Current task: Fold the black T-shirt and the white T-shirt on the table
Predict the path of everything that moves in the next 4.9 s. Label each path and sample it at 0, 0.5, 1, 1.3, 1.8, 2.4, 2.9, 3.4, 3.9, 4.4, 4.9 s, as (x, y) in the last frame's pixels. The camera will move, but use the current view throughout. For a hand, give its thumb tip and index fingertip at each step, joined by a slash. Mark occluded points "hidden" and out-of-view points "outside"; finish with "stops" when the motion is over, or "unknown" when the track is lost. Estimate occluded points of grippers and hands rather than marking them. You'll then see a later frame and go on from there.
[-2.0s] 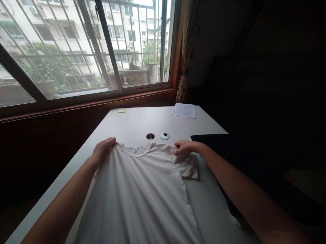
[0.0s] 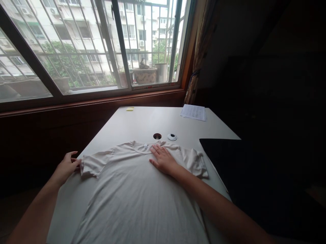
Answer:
white T-shirt: (143, 188) (142, 188) (144, 190) (143, 189) (144, 187) (141, 186) (144, 185) (144, 183) (144, 181) stops
left hand: (82, 158)/(78, 152) (95, 173)/(94, 165) (88, 173)/(88, 172) (123, 159)/(124, 152) (128, 149)/(126, 142) (124, 147)/(121, 140) (139, 147)/(142, 141) (159, 142)/(157, 136) (156, 137)/(157, 137) (153, 135)/(155, 136) (170, 148)/(171, 141)
right hand: (150, 160)/(150, 149) (150, 160)/(150, 149) (150, 159)/(150, 149) (150, 160)/(150, 149) (153, 152)/(155, 142) (156, 146)/(158, 138) (176, 145)/(177, 139) unknown

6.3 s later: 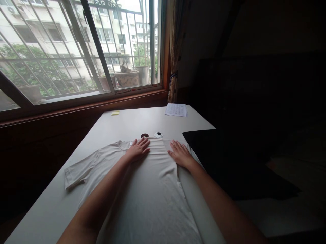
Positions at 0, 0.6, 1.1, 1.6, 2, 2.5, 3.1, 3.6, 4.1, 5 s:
left hand: (149, 149)/(150, 142) (112, 152)/(114, 146) (122, 149)/(120, 142) (116, 151)/(116, 143) (97, 153)/(100, 147) unknown
right hand: (169, 151)/(171, 143) (171, 148)/(170, 141) (145, 145)/(148, 137) (150, 145)/(152, 137) unknown

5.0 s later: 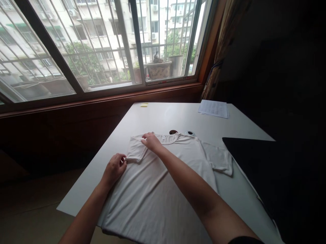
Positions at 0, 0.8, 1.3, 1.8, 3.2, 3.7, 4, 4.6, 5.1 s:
right hand: (143, 140)/(143, 138) (142, 143)/(142, 141) (137, 144)/(136, 141) (135, 144)/(133, 141) (134, 167)/(131, 163) (134, 164)/(134, 165) (132, 167)/(131, 166) (135, 150)/(132, 147) (131, 147)/(130, 140)

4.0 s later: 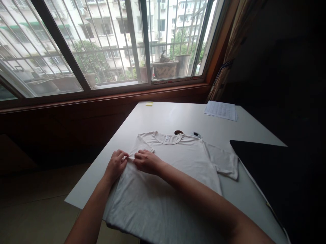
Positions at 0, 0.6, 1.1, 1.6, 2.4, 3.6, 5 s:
white T-shirt: (165, 182) (165, 182) (165, 179) (165, 179) (164, 180) (166, 179) (168, 172)
left hand: (125, 159)/(129, 158) (125, 159)/(130, 156) (125, 160)/(128, 160) (132, 165)/(139, 156) (135, 170)/(143, 164) (152, 137)/(147, 131) (178, 131)/(179, 133)
right hand: (137, 164)/(136, 164) (139, 148)/(136, 146) (135, 146)/(135, 138) (140, 142)/(138, 135) (150, 151)/(145, 145) (189, 143)/(188, 136) (188, 143)/(188, 136)

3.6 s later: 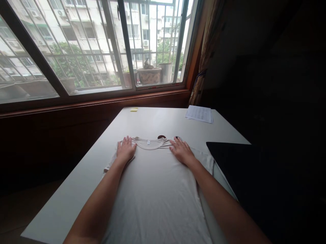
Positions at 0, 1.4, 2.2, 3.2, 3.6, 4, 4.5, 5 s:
white T-shirt: (150, 187) (151, 180) (148, 181) (147, 184) stops
left hand: (135, 144)/(131, 138) (161, 136)/(162, 138) (168, 147)/(168, 139) (184, 163)/(183, 153) (187, 164)/(185, 152) (187, 164)/(186, 153) (172, 142)/(174, 141) (172, 148)/(173, 139)
right hand: (171, 147)/(171, 140) (170, 148)/(170, 140) (179, 144)/(178, 139) (195, 150)/(197, 149) (203, 145)/(205, 141) (197, 144)/(201, 139) (185, 144)/(184, 138) (192, 172)/(191, 167)

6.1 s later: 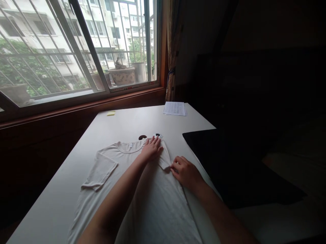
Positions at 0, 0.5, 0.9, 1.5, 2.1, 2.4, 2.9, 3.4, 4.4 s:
white T-shirt: (132, 188) (132, 189) (132, 189) (132, 189) (132, 189) (133, 188) (135, 190) (135, 194) (139, 177)
left hand: (162, 148)/(161, 140) (155, 148)/(157, 146) (152, 154)/(153, 144) (153, 150)/(158, 141) (163, 149)/(163, 140) (163, 148)/(165, 139) (134, 140)/(135, 133) (123, 152)/(121, 144) (125, 140)/(123, 133)
right hand: (173, 168)/(172, 169) (167, 167)/(166, 169) (168, 168)/(165, 168) (167, 172)/(164, 172) (170, 167)/(169, 169) (170, 166)/(170, 168) (172, 162)/(171, 164) (148, 148)/(149, 140) (148, 136)/(150, 129)

